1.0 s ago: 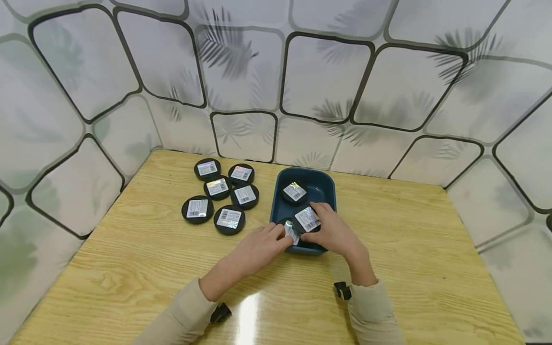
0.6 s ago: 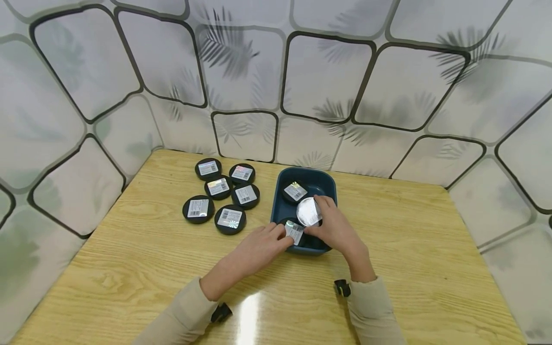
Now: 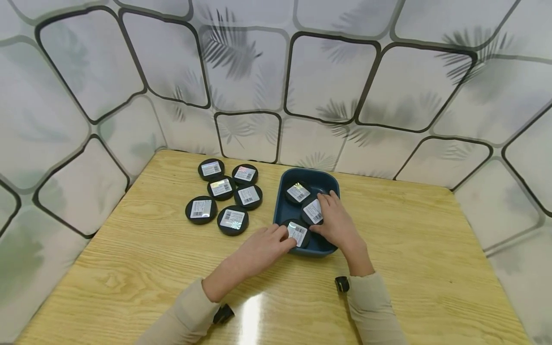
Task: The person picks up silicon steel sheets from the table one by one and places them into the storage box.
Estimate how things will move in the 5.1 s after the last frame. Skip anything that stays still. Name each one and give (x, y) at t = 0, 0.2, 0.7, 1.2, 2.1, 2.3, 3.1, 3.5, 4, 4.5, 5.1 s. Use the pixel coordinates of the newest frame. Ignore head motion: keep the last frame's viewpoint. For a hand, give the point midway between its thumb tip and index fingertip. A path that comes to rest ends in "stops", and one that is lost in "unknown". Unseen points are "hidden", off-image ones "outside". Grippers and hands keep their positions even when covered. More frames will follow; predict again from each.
left hand: (290, 245) (291, 246) (291, 246) (292, 245) (292, 246) (292, 246) (291, 246) (291, 244) (292, 248) (291, 249) (271, 229)
right hand: (315, 211) (314, 213) (315, 215) (314, 212) (320, 208) (321, 221) (316, 253) stops

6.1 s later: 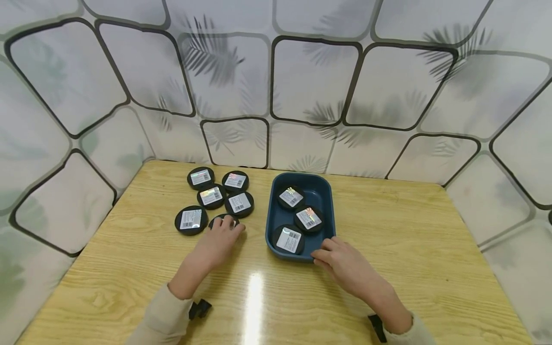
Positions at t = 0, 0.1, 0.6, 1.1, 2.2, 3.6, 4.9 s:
black round disc with white label: (223, 227) (225, 228) (226, 229) (227, 229) (227, 229) (234, 236) (251, 229)
left hand: (238, 235) (236, 232) (233, 232) (233, 231) (233, 233) (242, 235) (258, 231)

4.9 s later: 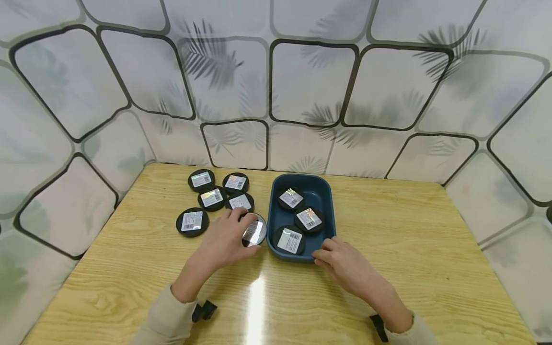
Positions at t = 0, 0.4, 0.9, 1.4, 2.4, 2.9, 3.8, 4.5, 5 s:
black round disc with white label: (252, 230) (258, 233) (269, 239) (274, 237) (287, 231) (288, 236) stops
left hand: (258, 232) (265, 236) (276, 241) (280, 239) (293, 236) (295, 236) (299, 233) stops

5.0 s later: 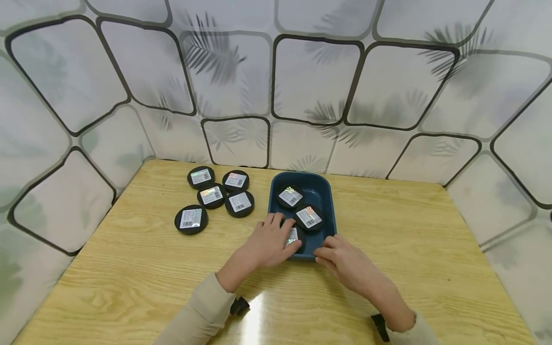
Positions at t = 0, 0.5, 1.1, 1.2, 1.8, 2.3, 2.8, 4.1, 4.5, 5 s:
left hand: (297, 231) (295, 230) (253, 202) (245, 199) (202, 206) (194, 215) (195, 223) (199, 218) stops

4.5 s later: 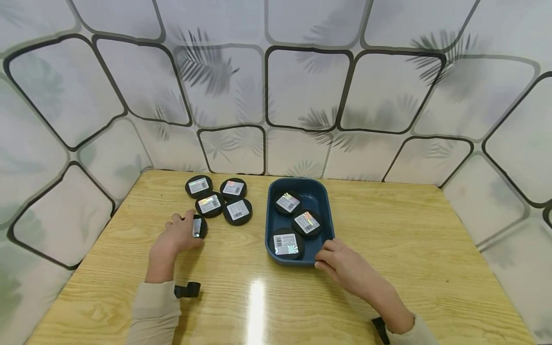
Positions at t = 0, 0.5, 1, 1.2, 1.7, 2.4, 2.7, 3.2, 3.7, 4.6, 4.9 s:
black round disc with white label: (193, 227) (195, 228) (199, 228) (200, 228) (205, 229) (210, 228) (212, 229) (217, 228) (221, 226) (241, 221) (249, 218)
left hand: (198, 227) (200, 228) (204, 227) (205, 227) (211, 228) (216, 229) (219, 228) (224, 226) (227, 224) (247, 219) (254, 217)

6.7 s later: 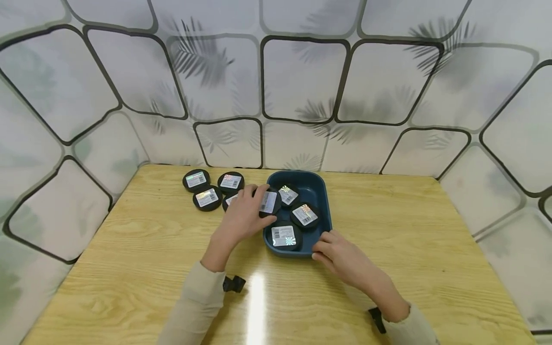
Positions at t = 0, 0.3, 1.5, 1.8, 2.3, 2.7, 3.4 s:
black round disc with white label: (267, 202) (275, 199) (284, 201) (285, 200) (284, 201) (284, 196) (287, 192)
left hand: (272, 201) (279, 198) (286, 203) (285, 206) (282, 206) (284, 199) (284, 197)

